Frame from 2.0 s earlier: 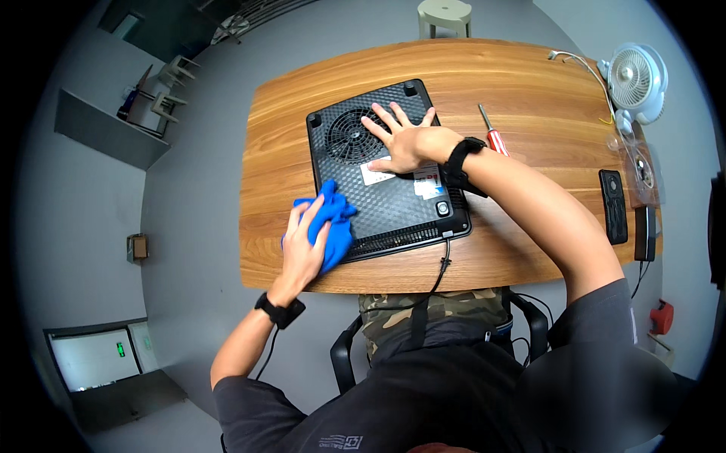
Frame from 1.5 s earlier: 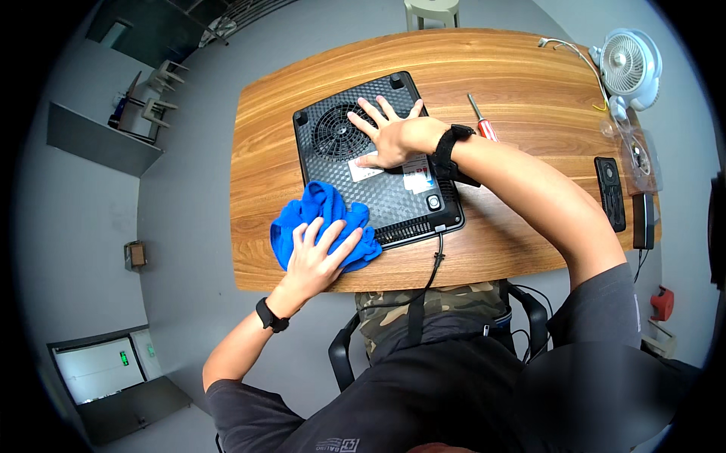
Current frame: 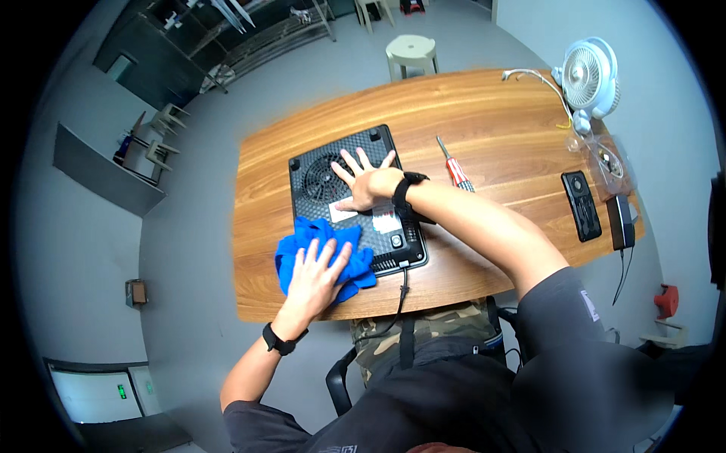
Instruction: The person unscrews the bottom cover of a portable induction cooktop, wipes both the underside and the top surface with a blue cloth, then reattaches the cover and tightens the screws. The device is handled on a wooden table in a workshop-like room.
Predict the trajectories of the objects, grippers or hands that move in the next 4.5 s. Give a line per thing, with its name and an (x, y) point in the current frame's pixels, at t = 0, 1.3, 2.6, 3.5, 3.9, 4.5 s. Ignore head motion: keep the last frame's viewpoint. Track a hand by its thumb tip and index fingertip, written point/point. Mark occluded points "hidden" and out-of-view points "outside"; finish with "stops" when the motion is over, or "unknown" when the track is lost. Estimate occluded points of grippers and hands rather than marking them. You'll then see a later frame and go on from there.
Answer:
black induction cooktop: (354, 204) (351, 204) (356, 203) (361, 191) (317, 200) (313, 194)
blue cloth: (324, 257) (206, 324) stops
left hand: (341, 280)/(350, 245) (326, 224)/(298, 203) (326, 227)/(299, 203) (336, 197)/(336, 177) (332, 168)/(307, 133) (327, 166)/(304, 141)
right hand: (334, 207)/(337, 165) (353, 184)/(353, 150) (405, 158)/(401, 159) (405, 135)/(383, 113) (339, 109)/(318, 114) (344, 188)/(338, 166)

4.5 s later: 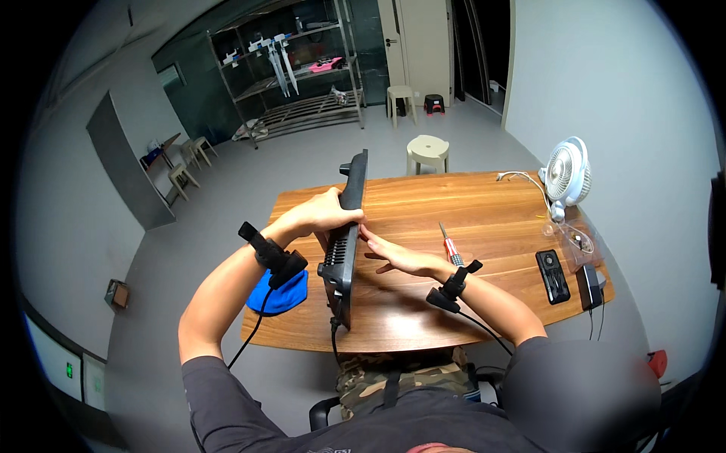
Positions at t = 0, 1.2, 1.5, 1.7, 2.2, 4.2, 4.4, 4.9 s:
black induction cooktop: (345, 240) (363, 253) (369, 261) stops
blue cloth: (278, 292) (278, 292) (278, 292) (278, 292) (278, 292) (334, 234) (341, 262) (353, 294)
left hand: (365, 218)/(346, 201) (321, 243)/(327, 245) (327, 256)/(331, 263) (328, 259)/(331, 269) (329, 259)/(331, 272) (341, 268)/(339, 248) (338, 301)/(339, 277) (349, 337)/(357, 306)
right hand: (370, 239)/(363, 227) (396, 275)/(395, 254) (401, 285)/(402, 256) (403, 294)/(401, 258) (404, 297)/(399, 260) (393, 277)/(392, 243) stops

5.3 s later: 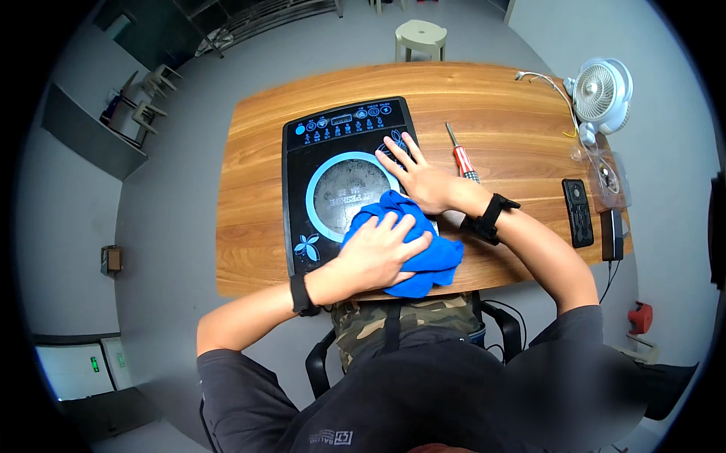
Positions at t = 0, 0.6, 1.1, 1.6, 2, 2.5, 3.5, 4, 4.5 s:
blue cloth: (406, 243) (337, 214) (339, 127) (358, 125) (355, 145) (337, 155) (374, 157) (386, 223) (386, 227)
left hand: (411, 272)/(428, 237) (344, 225)/(342, 190) (354, 125)/(339, 107) (375, 131)/(360, 110) (373, 166)/(355, 116) (333, 194)/(300, 134) (346, 216)/(319, 164) stops
right hand: (402, 192)/(380, 153) (389, 200)/(385, 153) (386, 201)/(382, 156) (387, 197)/(386, 154) (397, 171)/(389, 154) (339, 193)/(320, 153) (389, 189)/(380, 153) (407, 261)/(396, 224) (411, 256)/(403, 221)

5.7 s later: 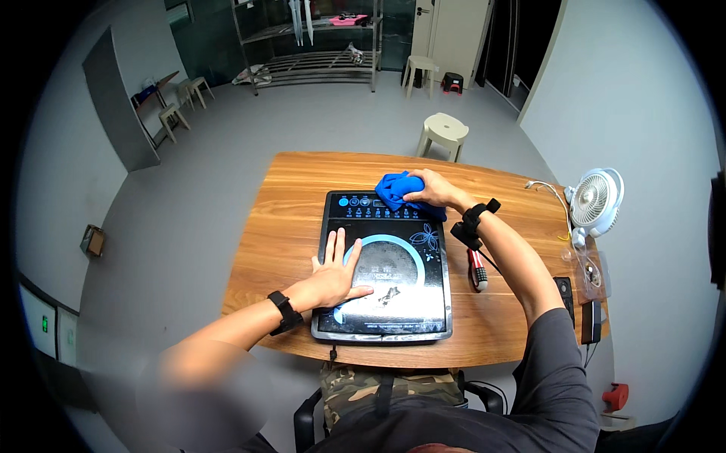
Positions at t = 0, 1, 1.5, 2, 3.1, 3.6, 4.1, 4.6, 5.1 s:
blue cloth: (402, 191) (387, 186) (367, 188) (317, 198) (323, 211) (327, 208) (328, 213) (320, 259) (318, 315)
right hand: (403, 199)/(405, 178) (393, 195)/(391, 171) (366, 188)/(372, 178) (318, 211)/(317, 184) (366, 246)/(368, 205) unknown

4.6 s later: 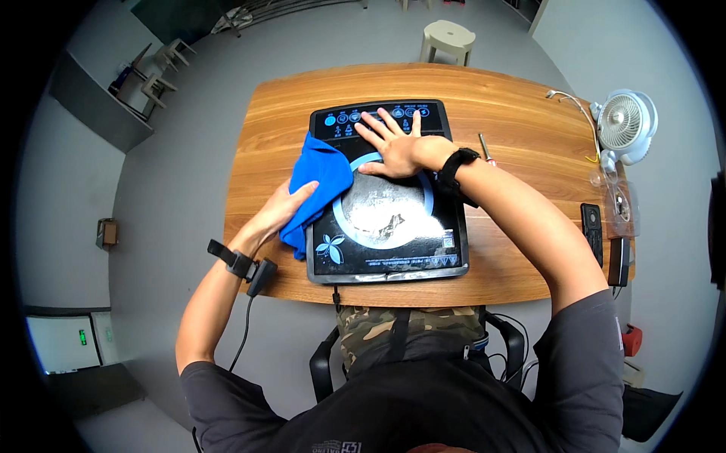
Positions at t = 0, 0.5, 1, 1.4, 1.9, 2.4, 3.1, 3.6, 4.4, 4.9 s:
blue cloth: (315, 188) (320, 251) (315, 249) (308, 233) (384, 263) (439, 264) (410, 244) (394, 215) (394, 236) (506, 182)
left hand: (317, 181)/(318, 181) (320, 256)/(311, 238) (314, 252)/(307, 238) (305, 254)/(279, 216) (383, 288)/(422, 270) (458, 284)/(478, 271) (399, 247)/(402, 206) (388, 209)/(377, 165) (321, 205)/(317, 173) (318, 205)/(314, 175)

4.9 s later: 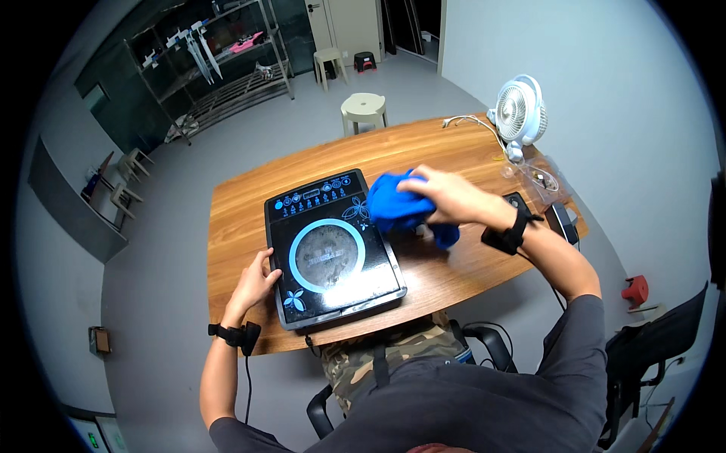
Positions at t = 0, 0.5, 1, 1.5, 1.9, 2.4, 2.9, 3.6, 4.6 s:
black induction cooktop: (329, 249) (331, 247) (330, 247) (329, 247) (330, 247) (325, 248) (296, 253) (291, 249) (357, 214)
blue cloth: (405, 205) (459, 174) stops
left hand: (279, 272)/(271, 250) (281, 269)/(264, 249) (283, 270)/(279, 276) (283, 269)/(279, 275) (283, 268)/(279, 277) (274, 269)/(267, 281) (242, 255)/(235, 269) (241, 240)/(231, 255) (330, 201)/(323, 202)
right hand: (428, 220)/(401, 189) (462, 178)/(457, 151) (455, 186)/(453, 158) (372, 215)/(387, 198) (362, 223)/(376, 212) (359, 224)/(371, 215) (330, 235)/(340, 228) (320, 238)/(329, 236) (353, 161)/(364, 193)

